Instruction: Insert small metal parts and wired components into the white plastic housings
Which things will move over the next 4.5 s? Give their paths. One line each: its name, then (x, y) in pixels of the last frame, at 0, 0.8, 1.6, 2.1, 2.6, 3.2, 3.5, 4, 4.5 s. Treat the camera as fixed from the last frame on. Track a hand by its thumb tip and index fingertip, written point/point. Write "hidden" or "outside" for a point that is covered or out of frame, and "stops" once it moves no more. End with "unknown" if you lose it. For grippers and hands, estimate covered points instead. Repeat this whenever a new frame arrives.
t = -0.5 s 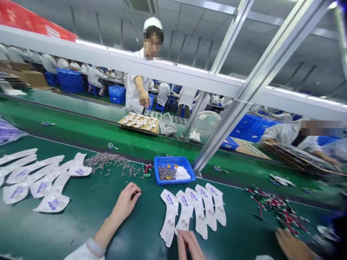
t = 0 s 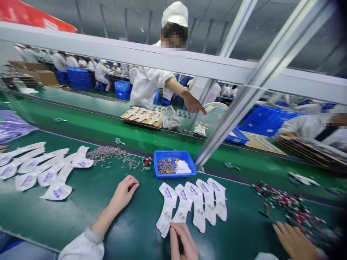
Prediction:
green circuit board with red wire: hidden (132, 165) (156, 203) (190, 194) (182, 199) stops
left hand: (138, 183)/(139, 186) (138, 167)/(136, 166) (156, 207)/(157, 199) (179, 191)/(188, 187) (175, 198)/(185, 190) (175, 197)/(182, 197) (175, 197)/(182, 198) (176, 198)/(181, 199) (176, 198)/(180, 201)
right hand: (173, 230)/(169, 227) (171, 230)/(166, 225) (161, 206)/(156, 209) (197, 200)/(195, 207) (187, 201)/(186, 207) (188, 201)/(185, 204) stops

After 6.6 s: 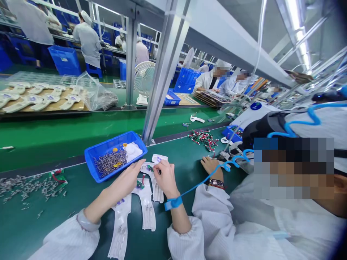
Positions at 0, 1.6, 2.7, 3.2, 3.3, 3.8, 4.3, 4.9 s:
left hand: (133, 173)/(145, 161) (142, 168)/(150, 169) (133, 175)/(150, 167) (134, 175)/(149, 169) (136, 172)/(150, 167) (139, 170)/(150, 168) stops

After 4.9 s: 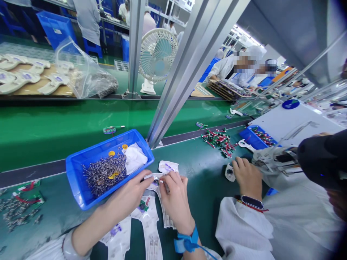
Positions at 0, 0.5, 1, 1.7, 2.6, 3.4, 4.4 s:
left hand: (143, 185)/(156, 179) (143, 185)/(157, 179) (144, 184)/(158, 177) (147, 182)/(156, 175) (139, 184)/(155, 182) (152, 176)/(156, 178) (150, 176)/(155, 178)

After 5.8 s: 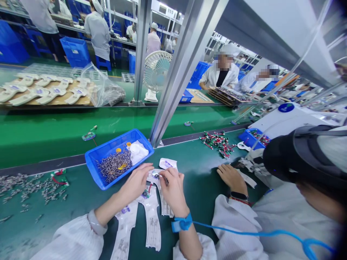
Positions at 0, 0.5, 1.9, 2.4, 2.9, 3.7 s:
white plastic housing: (126, 224) (126, 224) (126, 224) (126, 224) (126, 224) (132, 211)
white plastic housing: (164, 192) (164, 192) (160, 187) (176, 169) (183, 165) hidden
green circuit board with red wire: (156, 175) (156, 176) (155, 177) (171, 163) (180, 158) hidden
left hand: (147, 172)/(156, 169) (140, 180)/(151, 171) unknown
right hand: (162, 175)/(158, 176) (173, 180)/(173, 176) (165, 202)/(161, 195) (180, 183)/(178, 178) (182, 177)/(181, 172) (117, 240)/(117, 226)

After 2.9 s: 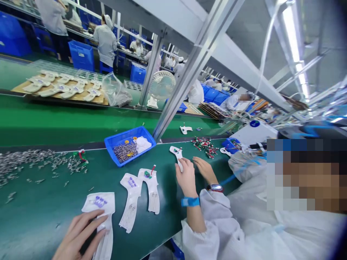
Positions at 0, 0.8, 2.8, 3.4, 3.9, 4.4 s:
white plastic housing: (132, 200) (138, 184) (134, 181) stops
white plastic housing: (103, 214) (110, 203) stops
left hand: (103, 232)/(108, 218) (88, 192)/(95, 191) outside outside outside outside
right hand: (177, 163)/(176, 161) (132, 196)/(130, 190) outside outside outside (27, 202)/(25, 206)

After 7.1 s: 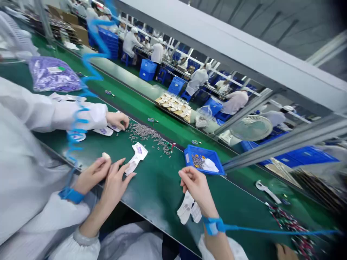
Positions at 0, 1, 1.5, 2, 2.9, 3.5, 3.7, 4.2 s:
white plastic housing: (196, 212) (218, 197) (226, 193) stops
green circuit board with red wire: hidden hidden (190, 168) (215, 199) (208, 189) stops
right hand: (179, 170)/(181, 175) (211, 203)/(208, 203) (212, 205)/(209, 201) (217, 205)/(211, 201) (214, 195)/(211, 199) stops

